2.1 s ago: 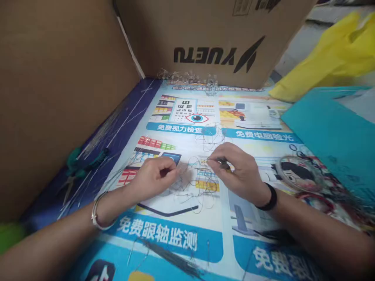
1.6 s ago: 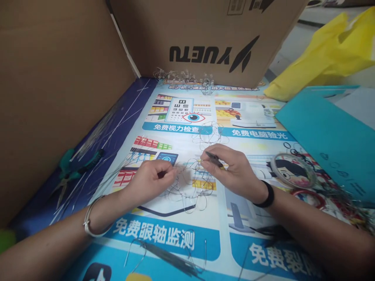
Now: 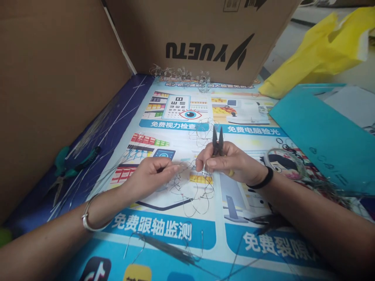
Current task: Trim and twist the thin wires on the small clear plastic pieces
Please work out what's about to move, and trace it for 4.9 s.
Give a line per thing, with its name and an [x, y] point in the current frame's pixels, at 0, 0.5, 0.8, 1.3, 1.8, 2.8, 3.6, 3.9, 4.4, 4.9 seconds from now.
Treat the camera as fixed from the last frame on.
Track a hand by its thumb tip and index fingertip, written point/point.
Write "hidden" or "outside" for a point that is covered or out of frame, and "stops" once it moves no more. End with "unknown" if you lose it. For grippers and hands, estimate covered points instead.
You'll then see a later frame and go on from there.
left hand: [179, 166]/[166, 180] [179, 166]/[165, 180] [178, 167]/[165, 180] [177, 166]/[164, 179] [178, 166]/[164, 180] [178, 167]/[163, 179] [179, 167]/[164, 179] [180, 168]/[170, 178] [181, 159]/[172, 167] [199, 165]/[197, 166]

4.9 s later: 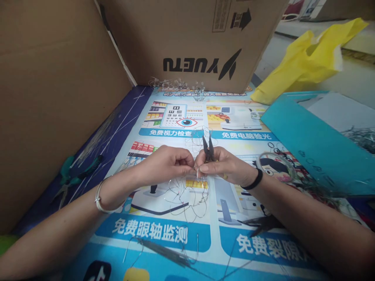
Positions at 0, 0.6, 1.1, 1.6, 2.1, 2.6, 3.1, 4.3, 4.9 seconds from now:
small needle-nose pliers with yellow handles: [210, 155] [207, 156] [208, 165] [206, 172] [204, 175] [205, 176] [205, 174] stops
left hand: [193, 170]/[191, 172] [187, 169]/[182, 173] [182, 169]/[178, 173] [179, 170]/[177, 174] [180, 171]/[178, 174] [181, 172]/[179, 175] [180, 170]/[177, 173] [184, 183]/[185, 182] [183, 177]/[184, 182]
right hand: [201, 170]/[201, 171] [196, 167]/[196, 168] [194, 169]/[198, 171] [201, 171]/[195, 173] stops

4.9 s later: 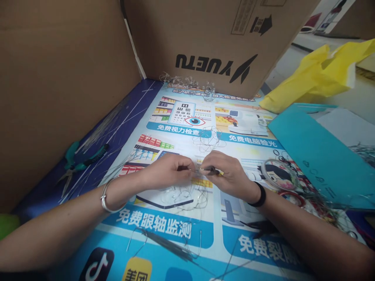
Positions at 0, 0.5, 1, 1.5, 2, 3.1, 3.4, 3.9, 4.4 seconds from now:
small needle-nose pliers with yellow handles: [215, 171] [212, 177] [209, 180] [209, 180] [212, 178] [209, 182] [207, 186] [211, 181] [210, 181]
left hand: [191, 174]/[192, 179] [192, 171]/[190, 180] [194, 171]/[192, 179] [195, 168]/[191, 176] stops
right hand: [207, 170]/[203, 172] [209, 173]/[199, 174] [207, 176]/[199, 180] [208, 176]/[199, 180] [207, 174]/[200, 177] [208, 176]/[200, 181] stops

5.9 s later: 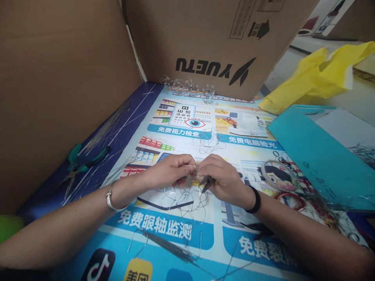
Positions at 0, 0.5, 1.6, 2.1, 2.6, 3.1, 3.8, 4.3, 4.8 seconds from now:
small needle-nose pliers with yellow handles: [210, 180] [211, 180] [210, 172] [209, 174] [206, 174] [204, 178] [208, 171] stops
looped thin silver wire piece: [187, 194] [188, 195] [188, 191] [189, 187] [189, 184] [188, 181] [185, 180] [192, 186] [194, 188]
left hand: [197, 168]/[194, 175] [196, 170]/[195, 176] [193, 171]/[192, 177] [192, 164]/[192, 170] [190, 165]/[191, 167] [187, 160]/[188, 164] [186, 157]/[186, 162] [190, 163]/[189, 167] [191, 166]/[191, 170]
right hand: [206, 177]/[200, 182] [204, 175]/[200, 181] [201, 173]/[200, 174] [203, 182]/[206, 173] [204, 178]/[211, 176] [203, 183]/[211, 180] [210, 175]/[211, 172] [218, 171]/[217, 172] [217, 170]/[217, 173]

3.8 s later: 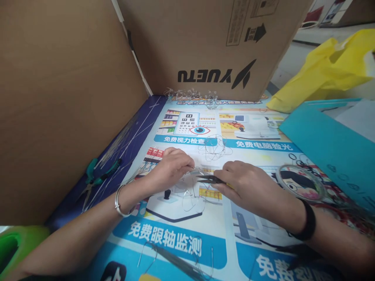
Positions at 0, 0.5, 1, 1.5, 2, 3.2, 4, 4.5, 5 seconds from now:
looped thin silver wire piece: [191, 190] [199, 196] [201, 199] [203, 200] [202, 201] [204, 198] [202, 196] [200, 199] [198, 199]
left hand: [190, 166]/[191, 171] [194, 172]/[194, 177] [196, 175]/[196, 180] [197, 177]/[197, 183] [198, 178]/[196, 183] [195, 183]/[198, 173] [192, 181]/[196, 179] [192, 182]/[195, 182] [192, 180]/[195, 183]
right hand: [217, 184]/[218, 181] [225, 179]/[225, 181] [225, 178]/[225, 181] [222, 182]/[222, 182] [223, 184]/[223, 185] [222, 182]/[224, 186] stops

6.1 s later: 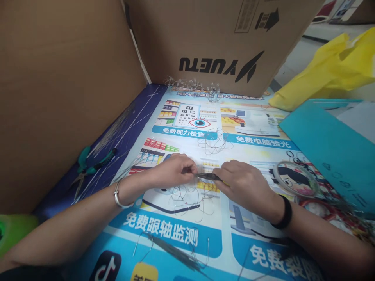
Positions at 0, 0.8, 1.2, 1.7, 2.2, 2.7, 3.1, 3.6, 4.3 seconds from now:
right hand: [217, 177]/[219, 178] [222, 173]/[218, 170] [221, 174]/[217, 170] [220, 173]/[219, 172] [215, 177]/[219, 178] [216, 178]/[217, 181] [217, 178]/[218, 180] [221, 173]/[222, 175] [223, 173]/[220, 172]

